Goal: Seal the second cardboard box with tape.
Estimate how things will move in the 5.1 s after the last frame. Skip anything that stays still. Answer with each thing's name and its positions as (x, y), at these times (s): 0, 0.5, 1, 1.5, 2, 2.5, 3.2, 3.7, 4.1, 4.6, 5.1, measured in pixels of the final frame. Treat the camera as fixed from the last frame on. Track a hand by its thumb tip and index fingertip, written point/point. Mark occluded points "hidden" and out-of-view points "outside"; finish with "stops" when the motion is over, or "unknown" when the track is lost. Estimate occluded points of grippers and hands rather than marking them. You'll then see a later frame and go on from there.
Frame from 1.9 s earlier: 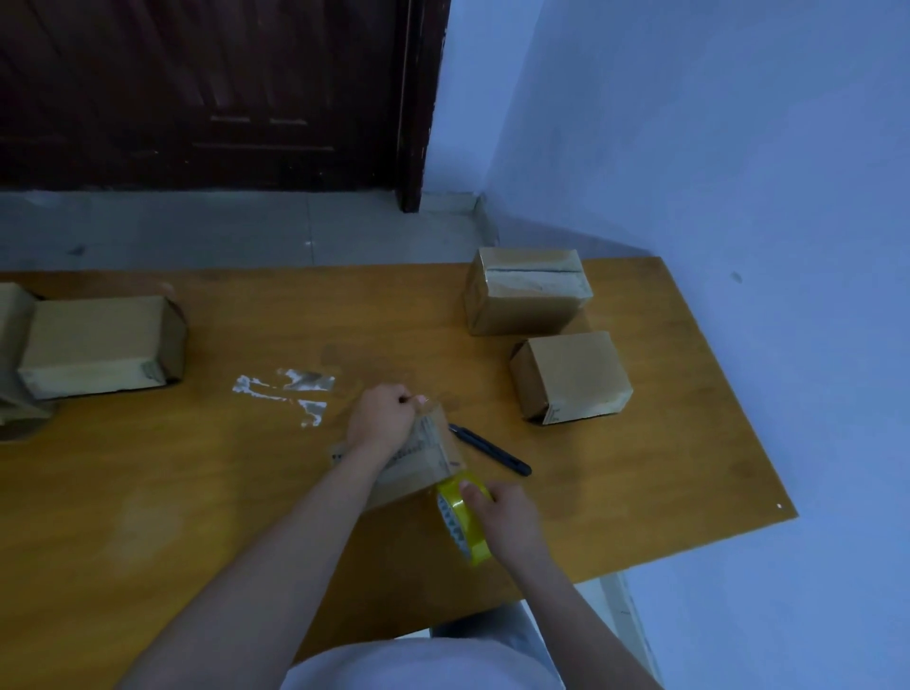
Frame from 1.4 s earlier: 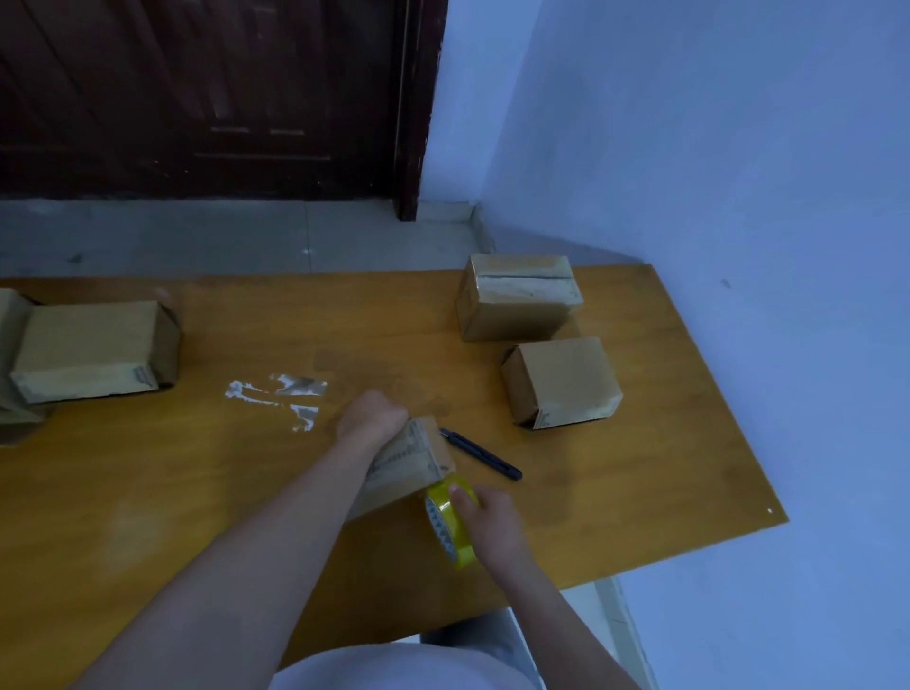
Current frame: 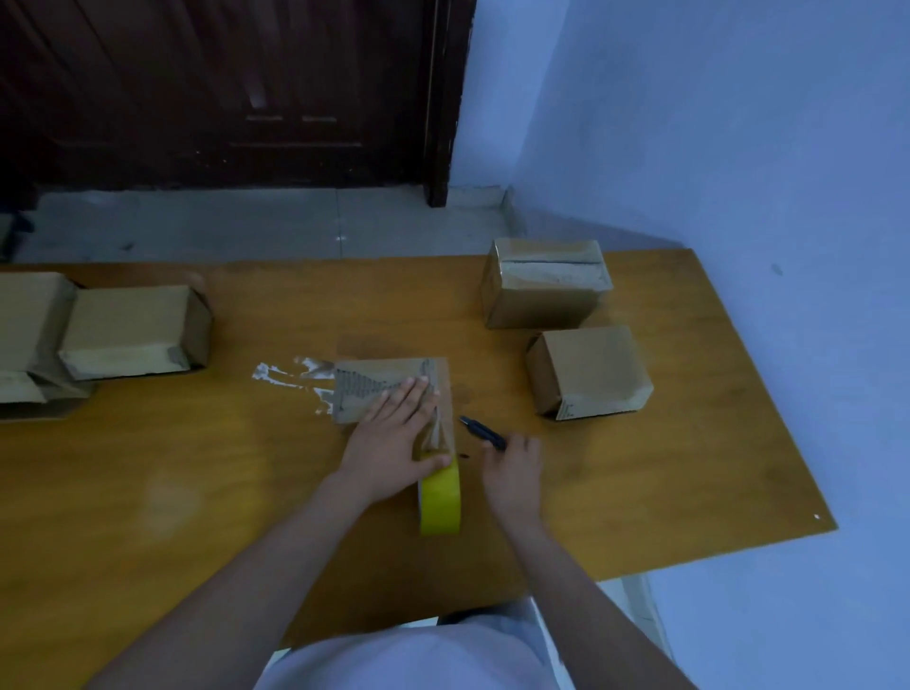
small cardboard box with torn label patch: (387, 396) (387, 395) (384, 394) (387, 393) (386, 394) (385, 392) (386, 392) (383, 390) (385, 387) (369, 400) (373, 402)
black utility knife: (496, 441) (511, 445) (510, 451) (518, 457) stops
left hand: (457, 459)/(435, 380) (458, 452)/(437, 376) (453, 453)/(437, 377) (453, 442)/(440, 379) (433, 415)/(432, 396) (446, 366)/(423, 346) (460, 357)/(439, 369) (448, 419)/(442, 398) (433, 412)/(445, 383) (356, 456)/(382, 459) (378, 440)/(387, 361)
right hand: (487, 439)/(497, 443) (512, 450)/(507, 433) (528, 460)/(515, 444) (435, 447)/(427, 453) (441, 472)/(433, 466) (452, 465)/(446, 463) (457, 452)/(448, 452) (456, 451)/(446, 452) (457, 454)/(449, 459) stops

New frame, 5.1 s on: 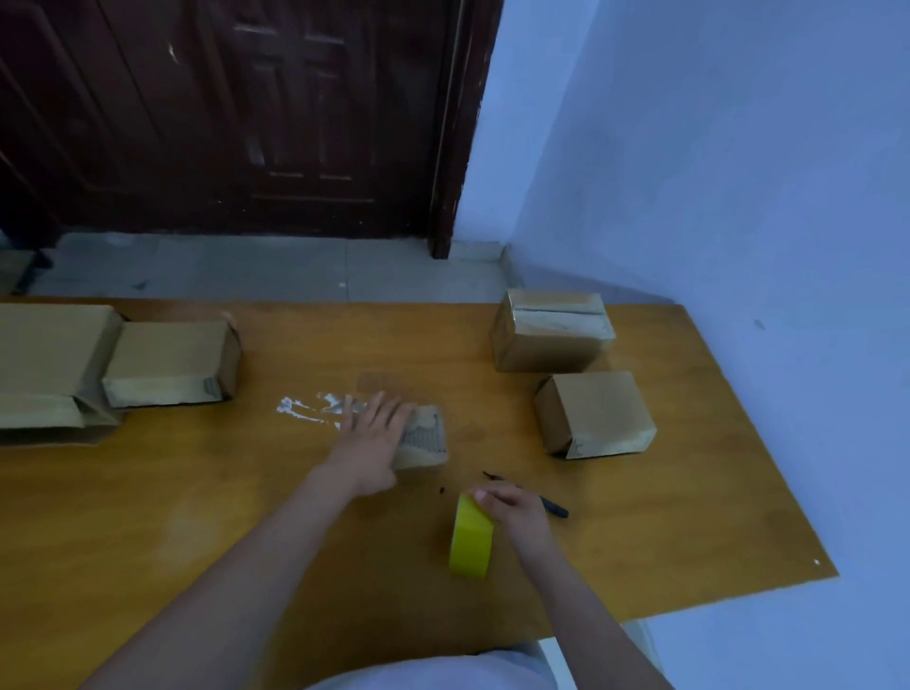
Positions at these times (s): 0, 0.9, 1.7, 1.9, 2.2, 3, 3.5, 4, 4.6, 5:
yellow roll of clear packing tape: (472, 536) (492, 448) (469, 518) (453, 524) (445, 530) (441, 516) (443, 512) (452, 485) (442, 528) (445, 523)
left hand: (399, 474)/(409, 397) (494, 385)/(476, 392) (451, 351)/(441, 374) (445, 380)/(437, 393) (441, 390)/(432, 402) (432, 402)/(420, 414) (419, 373)/(420, 374) (444, 449)/(424, 410) (462, 475)/(433, 409) (460, 477)/(442, 413)
right hand: (477, 493)/(468, 494) (485, 373)/(474, 369) (463, 458)/(488, 501) (445, 483)/(454, 511) (440, 497)/(455, 528) (434, 472)/(438, 502) (439, 470)/(442, 496) (445, 459)/(437, 473) (457, 475)/(441, 495) (521, 491)/(529, 487)

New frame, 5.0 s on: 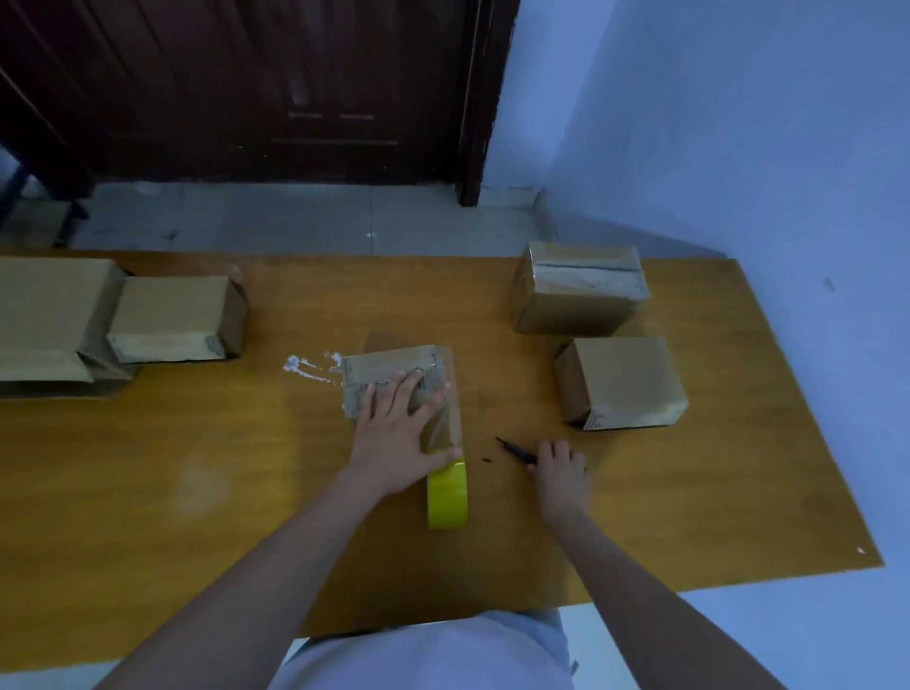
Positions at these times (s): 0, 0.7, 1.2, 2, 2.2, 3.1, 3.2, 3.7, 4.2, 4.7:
yellow roll of clear packing tape: (446, 492) (447, 492) (446, 490) (448, 488) (447, 488) (447, 493) (450, 493) (466, 510) (470, 511) (474, 512)
black utility knife: (533, 460) (486, 429) (487, 422) (540, 459) (561, 464) stops
left hand: (463, 447)/(448, 377) (464, 449)/(444, 374) (463, 443)/(444, 373) (467, 446)/(444, 372) (467, 446)/(443, 372) (443, 405)/(442, 388) (438, 405)/(441, 385) (441, 411)/(439, 386) (438, 408)/(424, 384) (451, 368)/(442, 358)
right hand: (532, 460)/(542, 455) (501, 441)/(491, 423) (511, 439)/(490, 413) (560, 509)/(548, 473) (499, 453)/(505, 441) (443, 444)/(436, 451) (440, 448)/(435, 454) (458, 462)/(449, 464) (464, 464)/(453, 469) (466, 462)/(458, 467)

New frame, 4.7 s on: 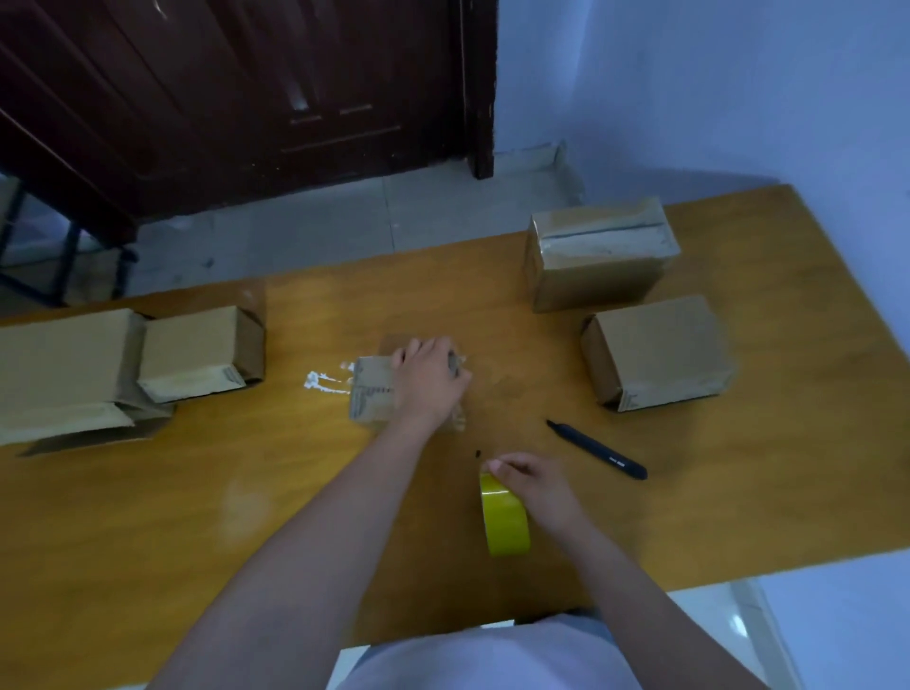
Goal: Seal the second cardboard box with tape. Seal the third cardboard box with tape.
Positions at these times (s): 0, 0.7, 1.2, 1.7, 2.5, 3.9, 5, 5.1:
small cardboard box with torn label patch: (404, 390) (404, 390) (402, 391) (402, 388) (405, 392) (479, 280) stops
plain cardboard box with center seam: (657, 353) (657, 353) (657, 353) (657, 353) (657, 353) (655, 347) (465, 432) (465, 432)
yellow roll of clear packing tape: (503, 515) (504, 514) (506, 512) (500, 519) (506, 505) (778, 410) (606, 429) (596, 417)
left hand: (464, 365)/(454, 355) (475, 359)/(469, 369) (463, 427)/(463, 409) (458, 436)/(459, 408) (412, 445)/(390, 368) (614, 397)/(642, 327) (441, 359)/(435, 336) (477, 347)/(469, 333)
right hand: (489, 463)/(481, 470) (490, 462)/(480, 466) (496, 462)/(493, 471) (495, 469)/(485, 474) (489, 460)/(486, 461) (736, 372)/(750, 369) (552, 383)/(548, 393) (539, 374)/(534, 385)

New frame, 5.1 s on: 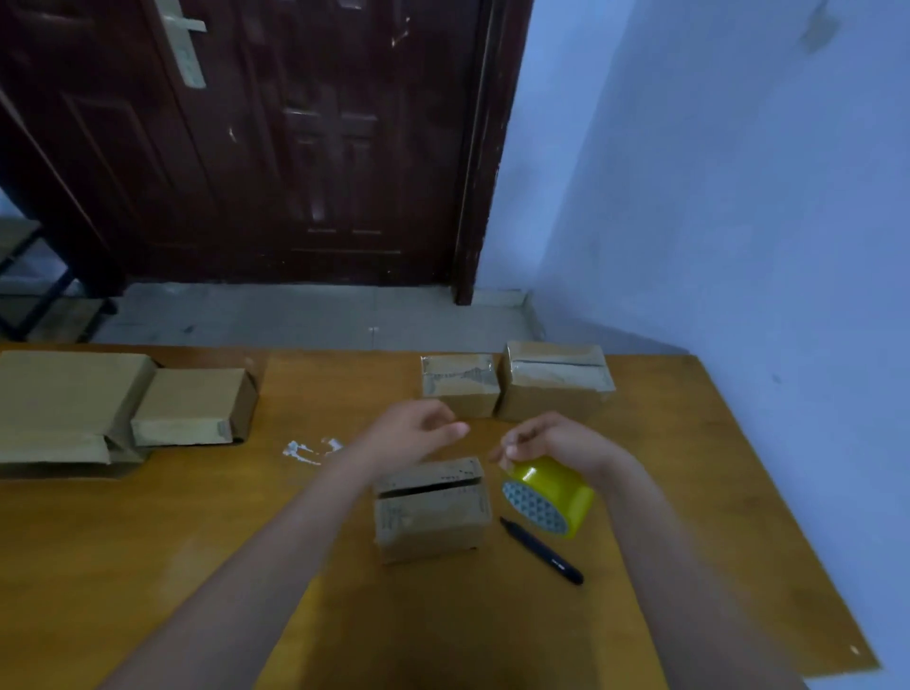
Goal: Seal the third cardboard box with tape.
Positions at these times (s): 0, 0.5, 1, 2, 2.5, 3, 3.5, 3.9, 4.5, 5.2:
plain cardboard box with center seam: (432, 509) (432, 509) (432, 509) (436, 502) (435, 501) (434, 500) (435, 499) (433, 500) (415, 510) (398, 471)
yellow roll of clear packing tape: (547, 497) (528, 436) (526, 394) (543, 470) (532, 485) (522, 487) (523, 486) (521, 489) (506, 543) (477, 587)
left hand: (463, 429)/(455, 420) (473, 369)/(464, 393) (460, 354)/(461, 367) (383, 486)/(400, 498) (369, 473)/(380, 484) (366, 476)/(373, 493) (361, 491)/(366, 518) (368, 494)/(377, 518) (367, 481)/(377, 482) (432, 490)/(419, 459)
right hand: (507, 457)/(503, 466) (470, 394)/(473, 403) (562, 368)/(526, 374) (514, 471)/(529, 456) (495, 479)/(506, 457) (484, 483)/(495, 468) (484, 485)/(495, 473) (482, 486)/(493, 473) (461, 522)/(469, 517) (440, 545)/(463, 574)

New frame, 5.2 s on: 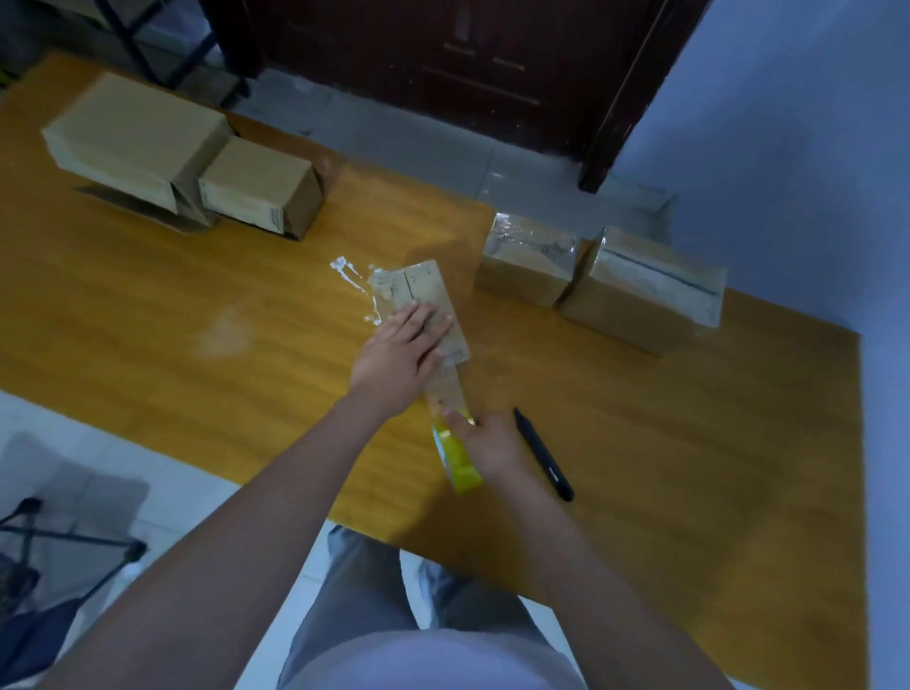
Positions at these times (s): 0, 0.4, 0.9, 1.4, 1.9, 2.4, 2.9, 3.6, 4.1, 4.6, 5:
plain cardboard box with center seam: (421, 319) (422, 321) (421, 323) (421, 319) (423, 321) (422, 321) (420, 321) (407, 327) (409, 375) stops
yellow roll of clear packing tape: (456, 455) (454, 463) (461, 461) (464, 462) (465, 461) (462, 462) (458, 462) (496, 471) (522, 432) (497, 418) (491, 420)
black utility knife: (543, 454) (543, 454) (543, 453) (510, 407) (552, 407) (564, 400) (564, 400) (564, 400) hidden hidden hidden
left hand: (443, 348)/(447, 315) (441, 355)/(437, 354) (468, 432)/(438, 342) (473, 431)/(448, 335) (471, 432)/(445, 338) (458, 391)/(442, 343) (446, 358)/(442, 340) (445, 399)/(441, 350) (535, 366)/(526, 351) (527, 355)/(546, 346) (517, 361)/(518, 354)
right hand: (434, 403)/(450, 439) (443, 408)/(459, 445) (504, 433)/(533, 427) (503, 401)/(490, 386) (542, 403)/(545, 394) (448, 416)/(444, 421) (447, 430)/(444, 443) (502, 431)/(495, 428) (525, 376)/(515, 375) (522, 344)/(507, 356) (513, 344)/(502, 359)

